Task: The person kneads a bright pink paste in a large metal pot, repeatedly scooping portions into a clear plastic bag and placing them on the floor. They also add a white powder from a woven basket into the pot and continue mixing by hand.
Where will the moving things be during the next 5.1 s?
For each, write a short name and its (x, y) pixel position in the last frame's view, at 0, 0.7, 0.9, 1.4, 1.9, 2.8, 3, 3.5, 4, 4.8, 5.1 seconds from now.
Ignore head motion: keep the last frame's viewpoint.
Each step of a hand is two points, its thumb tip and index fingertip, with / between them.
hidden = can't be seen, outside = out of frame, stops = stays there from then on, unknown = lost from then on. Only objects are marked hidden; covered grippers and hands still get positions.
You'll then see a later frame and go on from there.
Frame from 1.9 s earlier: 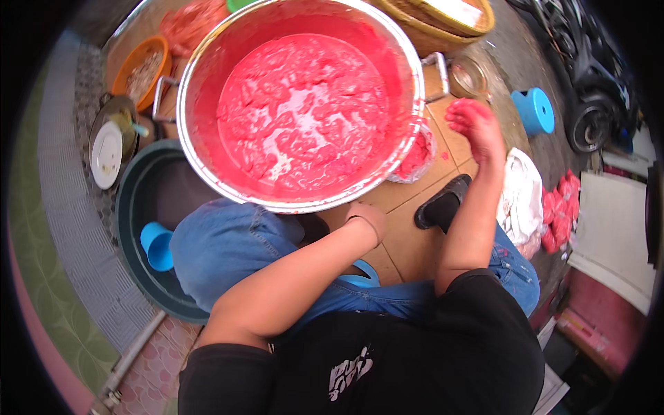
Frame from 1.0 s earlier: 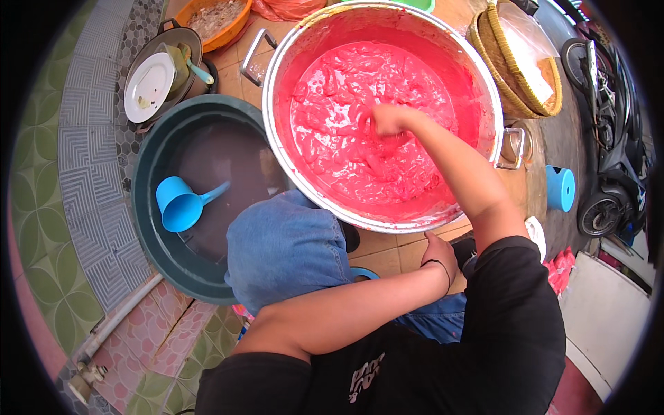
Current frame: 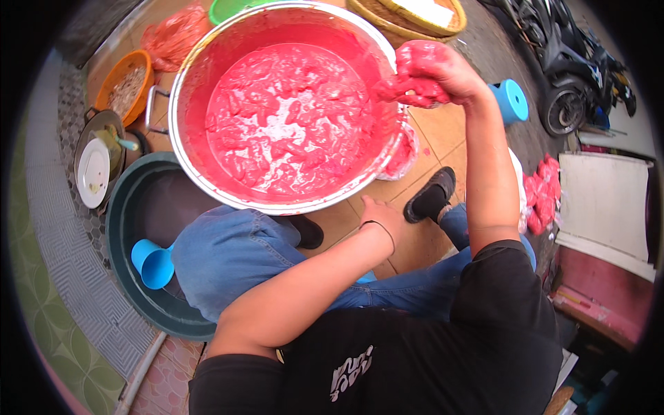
clear plastic bag full of pink mixture: (400, 154) (381, 148) (381, 150) (384, 148) (403, 157) (403, 157) (403, 157) (403, 157) (403, 157) (393, 150) (398, 148)
left hand: (390, 226)/(388, 218) (368, 180)/(349, 182) (362, 158)/(358, 161) (370, 162)/(362, 166) (386, 239)/(376, 217) (404, 236)/(400, 217) (410, 234)/(406, 211) (411, 237)/(403, 215) (384, 240)/(385, 225) (375, 157)/(363, 162) (367, 153)/(363, 155)
right hand: (409, 64)/(401, 61) (375, 152)/(378, 152) (378, 154)/(379, 152) (395, 143)/(392, 144) (344, 95)/(336, 91) (301, 120)/(303, 116) (287, 141)/(283, 134) (297, 153)/(296, 144) (342, 99)/(327, 85) (403, 140)/(390, 134) (419, 142)/(407, 138)

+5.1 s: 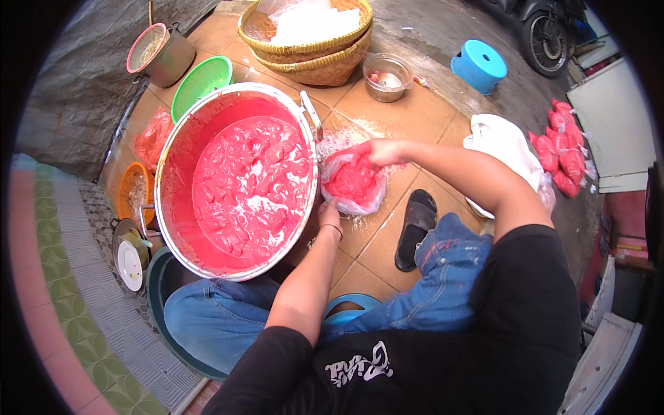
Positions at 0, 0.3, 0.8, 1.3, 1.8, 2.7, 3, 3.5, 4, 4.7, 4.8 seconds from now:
clear plastic bag full of pink mixture: (354, 179) (354, 181) (399, 140) (464, 103) (459, 106) (471, 106) (442, 118) (463, 102) (456, 103) stops
stacked woven baskets: (307, 37) (307, 37) (307, 37) (307, 37) (307, 37) (307, 37) (307, 37) (307, 37) (310, 31) (323, 45) (325, 42)
left hand: (334, 194)/(335, 194) (328, 193)/(329, 195) (383, 107)/(385, 111) (466, 59)/(467, 66) (454, 87)/(425, 77) (487, 75)/(486, 84) (443, 73)/(445, 79) (459, 68)/(461, 73) (298, 46)/(298, 56) (309, 76)/(288, 81) (306, 61)/(276, 58)
right hand: (367, 166)/(354, 167) (405, 152)/(397, 151) (401, 195)/(395, 194) (386, 193)/(379, 193) (380, 183)/(374, 184) (369, 165)/(362, 164) (369, 160)/(364, 160) (366, 161)/(361, 160) (374, 153)/(367, 153) (390, 126)/(385, 121) (392, 136)/(385, 131)

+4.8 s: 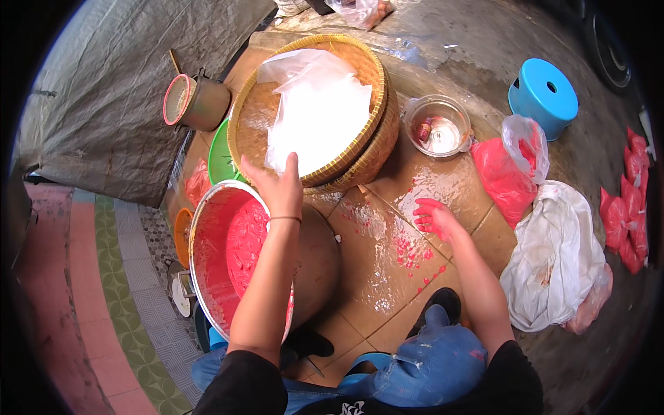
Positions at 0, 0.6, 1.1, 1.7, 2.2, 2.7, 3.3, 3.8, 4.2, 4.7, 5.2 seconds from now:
clear plastic bag: (293, 70) (294, 56) (250, 65) (244, 52) (303, 132) (341, 292) (351, 329) (343, 329) (368, 312) (369, 314) (378, 311)
stacked woven baskets: (312, 114) (296, 125) stops
left hand: (286, 153)/(256, 151) (327, 67)/(303, 50) (282, 59)/(231, 78) (227, 84)/(215, 74) (252, 144)/(242, 121) (315, 283)/(282, 258) (332, 317)/(343, 313) (351, 312)/(345, 298) (368, 307)/(358, 299) (367, 305)/(359, 303) (376, 305)/(367, 304)
right hand: (423, 209)/(417, 200) (410, 215)/(405, 208) (407, 214)/(403, 207) (421, 209)/(414, 203) (389, 223)/(372, 196) (367, 223)/(384, 202) (396, 281)/(386, 279) (349, 313)/(354, 312) (282, 290)/(276, 280) (310, 289)/(303, 281) (306, 284)/(309, 273)

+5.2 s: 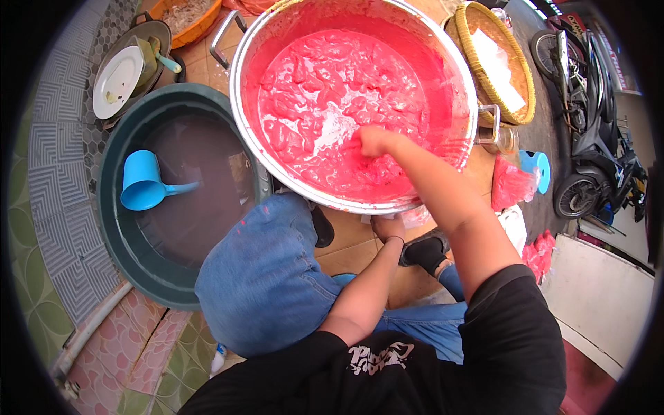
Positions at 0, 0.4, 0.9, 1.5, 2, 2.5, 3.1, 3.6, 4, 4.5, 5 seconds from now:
clear plastic bag: (413, 217) (408, 221) (419, 203) (413, 200) (418, 205) (409, 220) (412, 220) (414, 221) (423, 204) (420, 199) (418, 209)
left hand: (397, 212)/(378, 207) (388, 208)/(376, 206) (384, 204)/(369, 195) (383, 196)/(378, 195) (382, 198)/(372, 195) (390, 207)/(383, 205) (391, 211)/(389, 213) (392, 211)/(384, 209) (388, 201)/(378, 196) (385, 193)/(377, 187) (387, 199)/(379, 194)
right hand: (360, 155)/(363, 146) (362, 176)/(363, 167) (433, 159)/(417, 124) (426, 208)/(420, 197) (445, 191)/(442, 190) (369, 180)/(358, 175) (284, 152)/(272, 136) (335, 143)/(325, 128) (476, 146)/(469, 124) (434, 199)/(441, 186) (439, 192)/(434, 190)

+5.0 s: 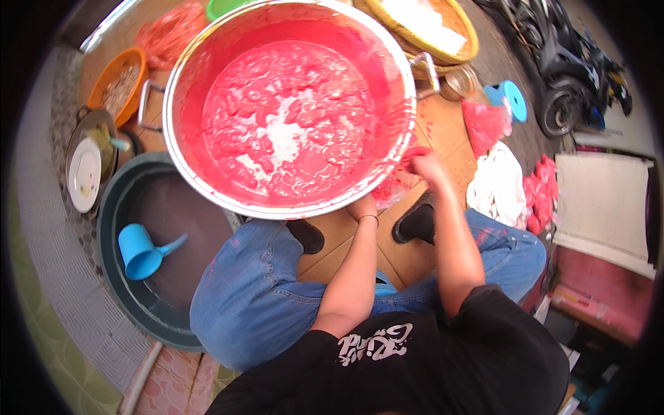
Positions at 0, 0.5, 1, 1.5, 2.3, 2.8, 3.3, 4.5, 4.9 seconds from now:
clear plastic bag: (395, 182) (392, 202) hidden hidden (385, 188) (399, 187) hidden (406, 201) (404, 196)
left hand: (361, 184)/(353, 182) (378, 186)/(365, 187) unknown
right hand: (406, 158)/(401, 158) (266, 151)/(265, 137) (249, 167)/(248, 159) (234, 165)/(229, 162) (421, 181)/(402, 168) (410, 125)/(405, 123) (262, 114)/(255, 92) (285, 173)/(273, 170) (327, 122)/(320, 118)

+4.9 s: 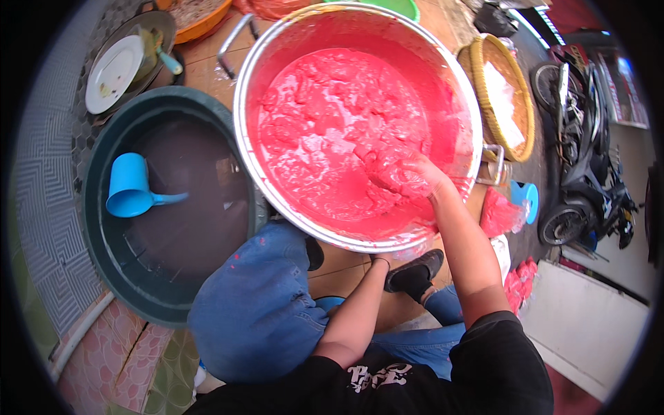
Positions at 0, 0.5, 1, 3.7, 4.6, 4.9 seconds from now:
clear plastic bag: (409, 252) (408, 242) (414, 237) (404, 247) (409, 236) (401, 227)
left hand: (391, 234)/(382, 230) (383, 223)/(378, 219) (390, 222)/(383, 216) (384, 233)/(380, 229) (382, 219)/(377, 214) (390, 214)/(381, 207)
right hand: (397, 164)/(388, 154) (488, 233)/(478, 230) (392, 224)/(390, 221) (404, 154)/(381, 143) (391, 233)/(392, 227) (401, 205)/(403, 199)

